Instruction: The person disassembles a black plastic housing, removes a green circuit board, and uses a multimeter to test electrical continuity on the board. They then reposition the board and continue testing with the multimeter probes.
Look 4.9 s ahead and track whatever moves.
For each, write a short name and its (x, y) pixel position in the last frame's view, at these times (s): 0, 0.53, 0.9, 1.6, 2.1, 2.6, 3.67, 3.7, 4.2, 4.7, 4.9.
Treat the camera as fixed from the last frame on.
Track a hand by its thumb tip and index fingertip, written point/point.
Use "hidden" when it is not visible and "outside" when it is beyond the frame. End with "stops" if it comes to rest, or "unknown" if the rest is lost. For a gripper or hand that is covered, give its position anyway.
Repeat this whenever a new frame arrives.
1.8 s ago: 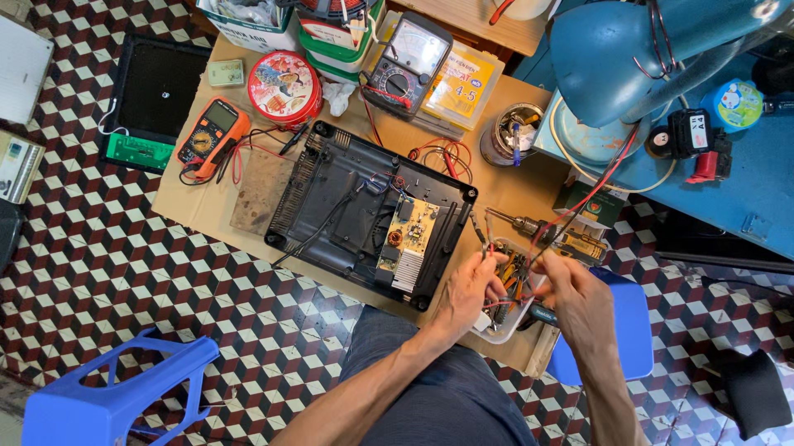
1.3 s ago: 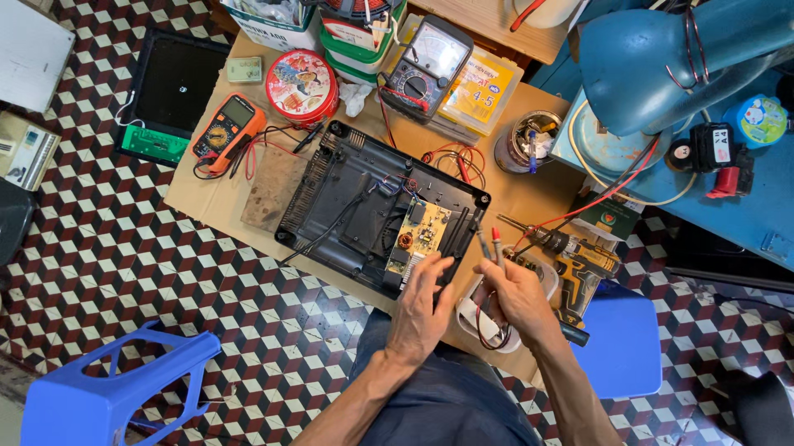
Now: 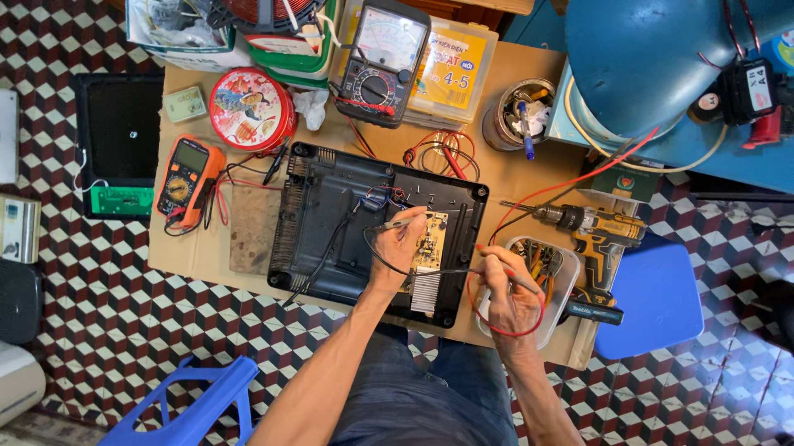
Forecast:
test probe with red lead: (511, 273) (485, 243) (472, 243) (470, 239) (468, 240) stops
test probe with black lead: (397, 224) (408, 217) (408, 219) (414, 220) stops
left hand: (421, 220)/(423, 212) (427, 213)/(433, 208) stops
right hand: (490, 264)/(490, 251) (473, 228)/(474, 218) (458, 223)/(459, 213) (455, 223)/(459, 212) (454, 225)/(459, 216) (453, 225)/(457, 217) (447, 227)/(451, 221) stops

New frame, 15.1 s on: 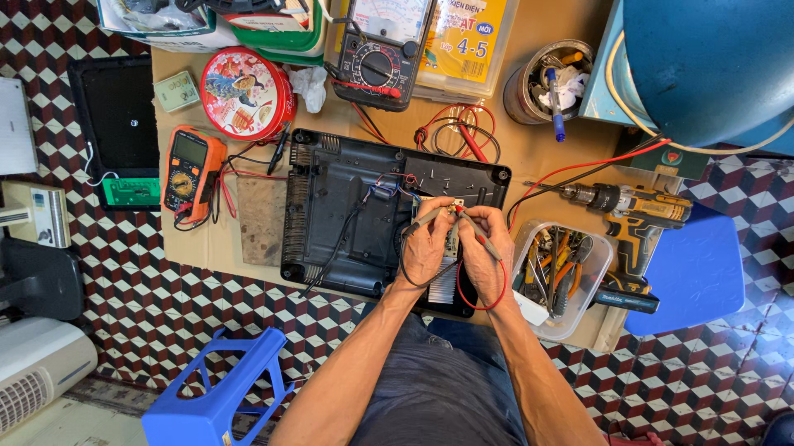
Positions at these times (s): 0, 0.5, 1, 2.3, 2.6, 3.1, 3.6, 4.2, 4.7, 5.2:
yellow circuit board with heatsink: (448, 250) (448, 250) (448, 250) (448, 250) (448, 250) (448, 250) (448, 250) (430, 250) (425, 254) (431, 272)
test probe with red lead: (481, 235) (481, 236) (482, 236) (480, 234) (481, 235) (580, 285) (588, 284) (555, 277) stops
test probe with black lead: (426, 218) (426, 218) (426, 218) (426, 217) (426, 218) (552, 251) (565, 248) (554, 244) stops
left hand: (444, 213)/(450, 201) (446, 213)/(451, 202) (444, 214)/(450, 203) (444, 213)/(451, 203) (444, 213)/(451, 201) (535, 280)/(535, 260) (403, 271)/(389, 245) (419, 268)/(406, 250) (417, 268)/(409, 252) (410, 298)/(413, 269)
right hand: (464, 221)/(469, 214) (464, 220)/(469, 214) (464, 221)/(469, 213) (463, 219)/(470, 212) (464, 220)/(469, 214) (562, 275)/(557, 261) (559, 282)/(573, 266) (537, 351)/(567, 312) (500, 351)/(508, 312) (463, 306)/(467, 273)

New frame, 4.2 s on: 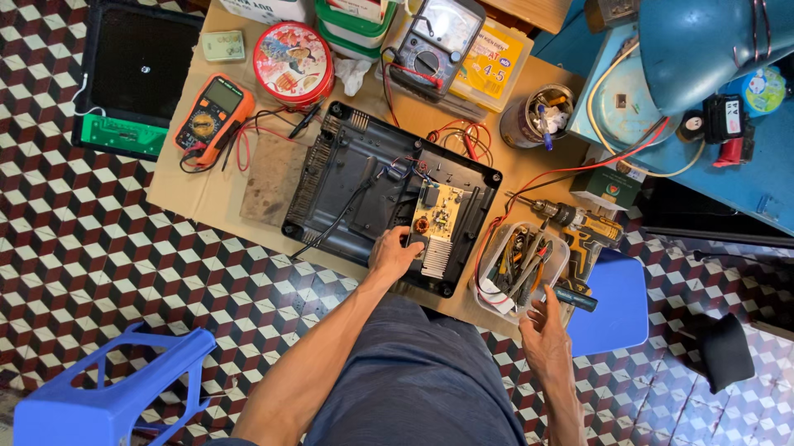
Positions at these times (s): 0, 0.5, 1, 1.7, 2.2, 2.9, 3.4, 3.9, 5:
yellow circuit board with heatsink: (435, 228) (434, 225) (458, 216) (462, 209) (487, 228) (466, 244) (417, 227) (408, 209) (450, 222)
black power cord: (337, 219) (337, 219) (337, 219) (337, 219) (357, 249) (95, 269) outside outside (212, 150)
left hand: (420, 246)/(407, 232) (423, 241)/(413, 231) (437, 239)/(433, 225) (325, 276)/(306, 260) (341, 279)/(324, 259) (129, 299)/(164, 291) unknown
right hand: (523, 318)/(548, 287) (494, 312)/(502, 281) (478, 253)/(477, 235) (491, 231)/(482, 217) (526, 248)/(523, 229) (497, 262)/(489, 246) (461, 258)/(444, 236) (439, 237)/(431, 218) (457, 244)/(459, 235)

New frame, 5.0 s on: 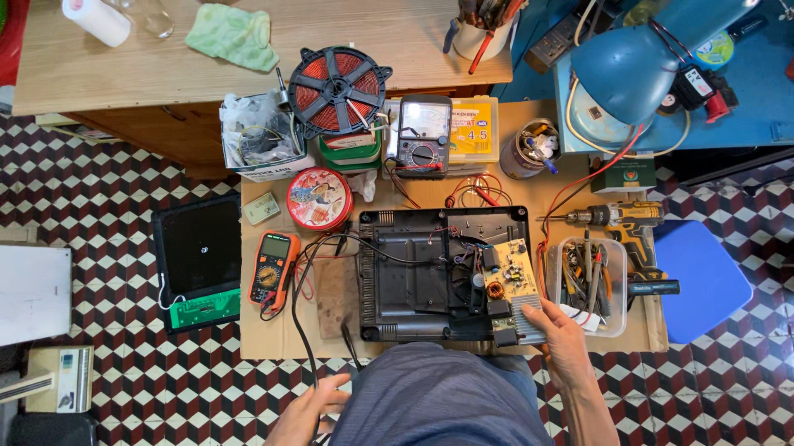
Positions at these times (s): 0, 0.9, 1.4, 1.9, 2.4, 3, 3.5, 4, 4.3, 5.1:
yellow circuit board with heatsink: (511, 291) (487, 299) (502, 293) (525, 279) (559, 236) (556, 196) (554, 194) (549, 190) (550, 193) (541, 216)
black power cord: (298, 316) (265, 339) (324, 229) (415, 214) (435, 210) (469, 153) stops
left hand: (326, 386)/(347, 385) (295, 364)/(291, 359) (352, 264)/(333, 243) (435, 251)/(412, 224) (446, 234)/(424, 245) (545, 206)/(536, 204) (560, 199)/(554, 190) (553, 198)/(549, 191) (549, 199)/(550, 189) (531, 209)/(521, 206)
right hand: (528, 309)/(522, 298) (505, 313)/(500, 302) (523, 310)/(515, 297) (553, 295)/(537, 284) (584, 257)/(567, 246) (568, 235)/(563, 219) (557, 228)/(562, 207) (552, 222)/(562, 198) (551, 223)/(557, 206) (571, 245)/(549, 234)

